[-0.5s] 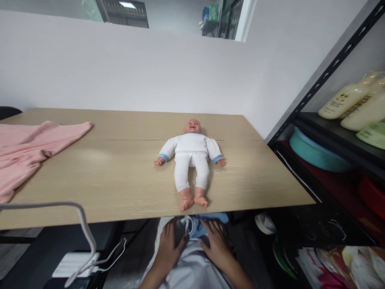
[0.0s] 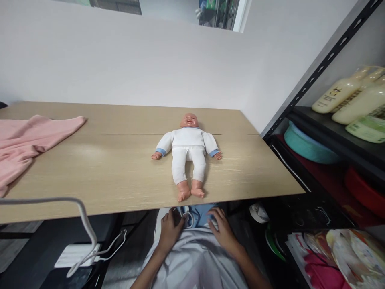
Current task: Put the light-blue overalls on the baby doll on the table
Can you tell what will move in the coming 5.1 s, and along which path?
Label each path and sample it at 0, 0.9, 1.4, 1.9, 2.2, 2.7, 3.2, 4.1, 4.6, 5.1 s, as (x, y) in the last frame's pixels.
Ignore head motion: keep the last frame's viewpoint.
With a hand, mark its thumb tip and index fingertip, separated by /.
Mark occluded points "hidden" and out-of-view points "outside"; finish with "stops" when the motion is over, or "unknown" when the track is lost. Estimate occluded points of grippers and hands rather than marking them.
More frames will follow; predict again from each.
light-blue overalls: (196, 216) (187, 224) (193, 220) (181, 148) (182, 139) (191, 132) (185, 132) (177, 138) (184, 140) (186, 140)
left hand: (184, 214)/(179, 209) (173, 236)/(175, 228) (189, 190)/(189, 186) (192, 126)/(191, 124) (188, 114)/(183, 112) (186, 111)/(181, 102) (185, 102)/(181, 106) (185, 102)/(181, 105) (180, 115)/(181, 118) (176, 118)/(178, 125)
right hand: (208, 219)/(207, 217) (199, 239)/(195, 233) (214, 210)/(209, 198) (199, 141)/(189, 132) (193, 120)/(194, 123) (200, 99)/(199, 107) (196, 105)/(197, 107) (181, 147)/(176, 130) (187, 147)/(179, 135) (191, 146)/(182, 137)

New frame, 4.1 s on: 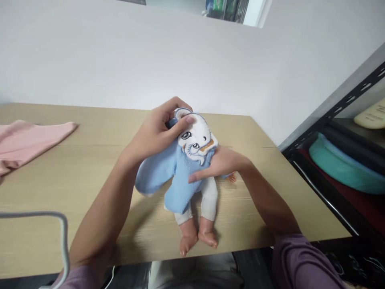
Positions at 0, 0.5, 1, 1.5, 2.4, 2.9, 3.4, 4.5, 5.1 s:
light-blue overalls: (183, 165) (193, 165) (196, 168) (200, 163) (204, 145) (198, 205) (196, 215) (195, 211) (192, 190)
left hand: (198, 118)/(190, 119) (191, 135)/(190, 136) (184, 142)/(185, 146) (185, 154)/(182, 156) (195, 155)/(190, 150) (186, 204)/(181, 196) (182, 210)/(178, 203) (180, 212)/(181, 199) (176, 195)/(173, 189)
right hand: (189, 179)/(182, 150) (197, 176)/(186, 155) (204, 179)/(190, 160) (206, 170)/(188, 149) (207, 147)/(198, 131) (198, 214)/(187, 202) (194, 213)/(190, 209) (193, 215)/(187, 199) (194, 198)/(192, 181)

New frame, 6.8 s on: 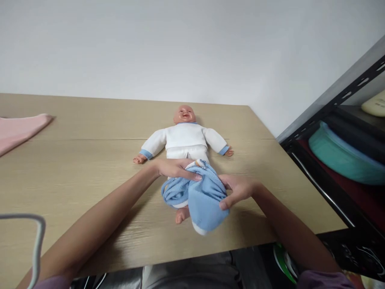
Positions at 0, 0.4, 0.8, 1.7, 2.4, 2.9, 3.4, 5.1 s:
light-blue overalls: (200, 193) (201, 185) (200, 183) (206, 192) (214, 203) (212, 205) (210, 199) (204, 187)
left hand: (203, 183)/(205, 182) (196, 193)/(199, 185) (192, 185)/(201, 178) (199, 203)/(202, 192) (202, 202)/(200, 197) (201, 196)/(198, 184) (206, 197)/(208, 182) (207, 197)/(202, 177)

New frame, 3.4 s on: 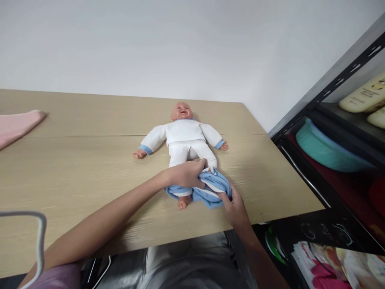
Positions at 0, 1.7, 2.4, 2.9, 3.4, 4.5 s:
light-blue overalls: (208, 189) (202, 177) (195, 174) (195, 173) (195, 165) (193, 161)
left hand: (204, 186)/(205, 173) (205, 185)/(200, 169) (181, 166)/(179, 158) (178, 155)/(175, 156) (179, 149)/(175, 153) (181, 139)/(179, 142)

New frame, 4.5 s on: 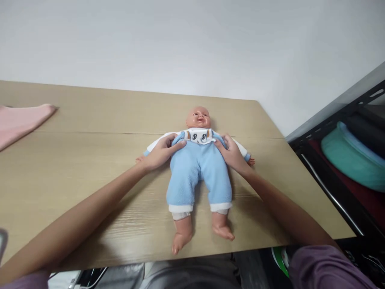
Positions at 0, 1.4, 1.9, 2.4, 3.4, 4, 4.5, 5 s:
left hand: (187, 142)/(185, 144) (175, 140)/(175, 142) (172, 142)/(171, 143) (173, 145)/(172, 147) (160, 137)/(160, 141) (171, 133)/(168, 135) (180, 131)/(178, 131) (186, 126)/(183, 125)
right hand: (214, 140)/(216, 143) (225, 144)/(223, 147) (186, 120)/(185, 117) (163, 145)/(155, 143) (175, 136)/(184, 142) (183, 128)/(189, 130) (192, 121)/(200, 124) (194, 125)/(201, 127)

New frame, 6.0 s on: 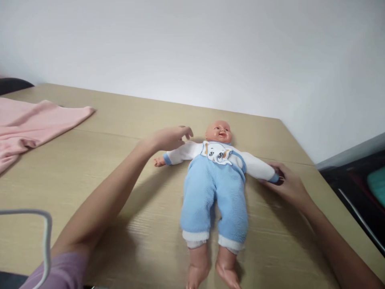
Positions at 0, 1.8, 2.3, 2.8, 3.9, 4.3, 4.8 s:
left hand: (184, 144)/(191, 140) (237, 153)/(236, 151) (226, 147)/(230, 145) (222, 147)/(229, 143) (240, 165)/(233, 163) (239, 167)/(235, 165) (232, 159)/(235, 158)

